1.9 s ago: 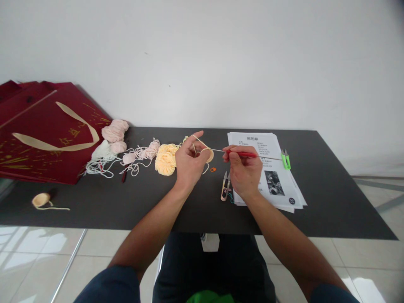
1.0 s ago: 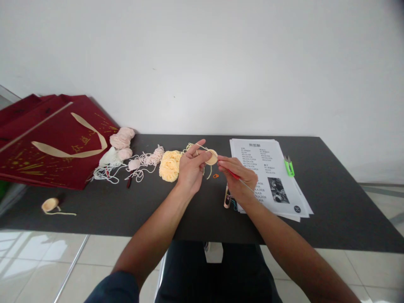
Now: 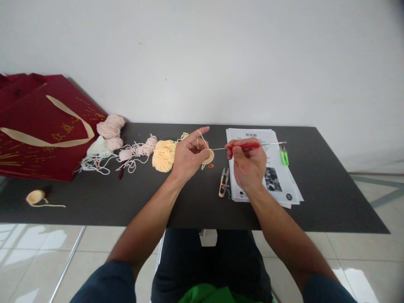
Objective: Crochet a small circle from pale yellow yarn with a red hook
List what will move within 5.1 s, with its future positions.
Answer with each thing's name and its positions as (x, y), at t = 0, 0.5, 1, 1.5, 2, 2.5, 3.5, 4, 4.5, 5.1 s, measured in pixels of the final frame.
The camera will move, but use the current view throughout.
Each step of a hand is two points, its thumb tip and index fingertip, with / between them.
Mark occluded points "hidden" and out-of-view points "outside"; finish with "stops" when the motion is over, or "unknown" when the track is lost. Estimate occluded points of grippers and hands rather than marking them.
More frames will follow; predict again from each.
red-handled crochet hook: (247, 146) (245, 147) (236, 144) (233, 146) (232, 152) (230, 155) (244, 148) (244, 149) (233, 145) (226, 147)
small pale yellow crochet circle: (208, 157) (202, 161) (209, 153) (207, 152) (208, 152) (208, 149) (199, 153) (197, 156) (201, 154) (208, 164)
left hand: (211, 152)/(209, 128) (208, 157)/(215, 140) (212, 149)/(211, 143) (212, 146)/(201, 121) (212, 145)/(202, 125) (209, 142)/(202, 127) (203, 152)/(210, 135) (199, 155)/(213, 142) (207, 153)/(210, 139) (216, 165)/(218, 156)
right hand: (233, 145)/(237, 146) (234, 148)/(236, 148) (228, 143)/(227, 143) (224, 145)/(222, 144) (220, 149)/(221, 144) (218, 152)/(219, 146) (229, 149)/(234, 148) (229, 151)/(233, 150) (227, 144)/(226, 143) (220, 147)/(217, 154)

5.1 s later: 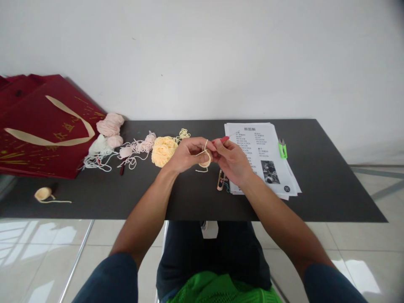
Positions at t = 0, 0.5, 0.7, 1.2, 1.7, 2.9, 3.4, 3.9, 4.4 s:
red-handled crochet hook: (222, 141) (210, 131) (205, 127) (208, 129) (219, 141) (206, 130) stops
small pale yellow crochet circle: (205, 158) (203, 153) (203, 153) (203, 154) (206, 162) (204, 150) (206, 150) stops
orange stitch marker: (209, 160) (209, 160) (210, 161) (213, 156) (217, 150) hidden (218, 140) (216, 144) (216, 146)
left hand: (212, 158)/(215, 150) (209, 153)/(202, 146) (210, 155)/(202, 145) (209, 154)/(203, 146) (212, 161)/(211, 154) (212, 149)/(203, 140) (213, 150)/(204, 140) (213, 147)/(206, 140) (214, 149)/(208, 142)
right hand: (216, 140)/(213, 148) (209, 153)/(212, 154) (209, 162)/(209, 161) (211, 155)/(212, 155) (218, 142)/(218, 142) (223, 136)/(224, 135) (217, 139)/(215, 139) (212, 148)/(217, 146) (210, 150)/(218, 149)

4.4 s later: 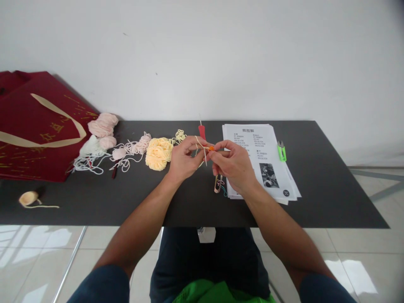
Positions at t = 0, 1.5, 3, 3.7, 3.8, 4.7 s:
left hand: (210, 151)/(204, 144) (209, 151)/(206, 145) (207, 150)/(208, 147) (208, 153)/(208, 149) stops
right hand: (206, 152)/(215, 151) (208, 153)/(216, 151) (207, 150)/(216, 151) (210, 148)/(212, 146) (209, 149)/(211, 148) (213, 147)/(216, 153)

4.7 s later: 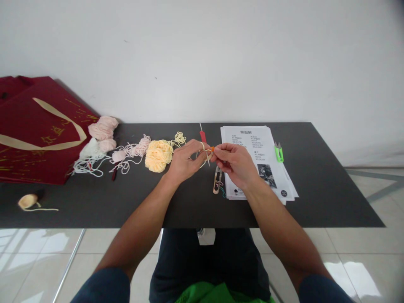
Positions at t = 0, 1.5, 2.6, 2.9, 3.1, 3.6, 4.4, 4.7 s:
red-handled crochet hook: (203, 139) (218, 145) (219, 145) (223, 145) (223, 146) (222, 148) (223, 146) (225, 145)
left hand: (208, 151)/(210, 152) (214, 160)/(211, 151) (207, 149)/(199, 124) (206, 147)/(202, 130) (206, 147)/(201, 129) (204, 145)/(200, 129) (206, 147)/(199, 130) (206, 147)/(197, 127)
right hand: (211, 149)/(215, 154) (213, 146)/(212, 147) (212, 146)/(219, 144) (214, 143)/(220, 142) (214, 141)/(216, 141) (215, 141)/(215, 145) (215, 142)/(218, 143) (216, 142)/(222, 142)

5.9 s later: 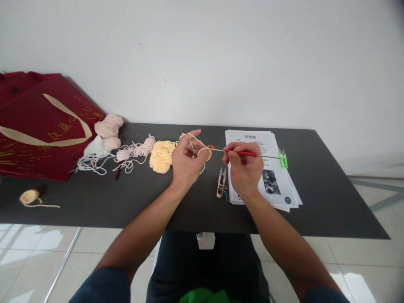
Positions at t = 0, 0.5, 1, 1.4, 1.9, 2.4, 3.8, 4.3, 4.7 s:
red-handled crochet hook: (245, 153) (236, 160) (229, 167) (238, 148) (241, 156) (248, 147) (234, 154) (229, 158) (237, 148)
left hand: (210, 149)/(201, 132) (205, 144)/(195, 133) (205, 141)/(197, 129) (210, 146)/(201, 129) (210, 151)/(202, 132) (209, 153)/(205, 133) (211, 148)/(198, 123) (208, 143)/(199, 129) (211, 150)/(201, 129)
right hand: (228, 149)/(236, 150) (221, 156)/(224, 154) (213, 160)/(214, 155) (226, 147)/(230, 146) (224, 153)/(229, 153) (231, 147)/(238, 146) (221, 151)/(222, 147) (216, 155)/(217, 149) (226, 147)/(230, 147)

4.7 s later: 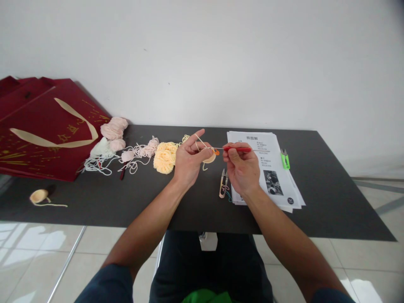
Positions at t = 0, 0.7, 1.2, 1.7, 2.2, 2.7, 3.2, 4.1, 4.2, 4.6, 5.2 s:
red-handled crochet hook: (239, 149) (246, 150) (243, 150) (233, 150) (238, 150) (245, 152) (244, 159) (241, 152) (238, 151) (239, 150) (244, 156)
small pale yellow crochet circle: (210, 156) (203, 157) (199, 160) (208, 154) stops
orange stitch marker: (217, 152) (211, 156) (206, 162) (215, 152) (213, 151) (213, 150) stops
left hand: (214, 151)/(204, 131) (210, 154)/(208, 132) (206, 159)/(214, 143) (212, 150)/(205, 127) (211, 151)/(205, 131) (210, 151)/(204, 132) (209, 148)/(201, 133) stops

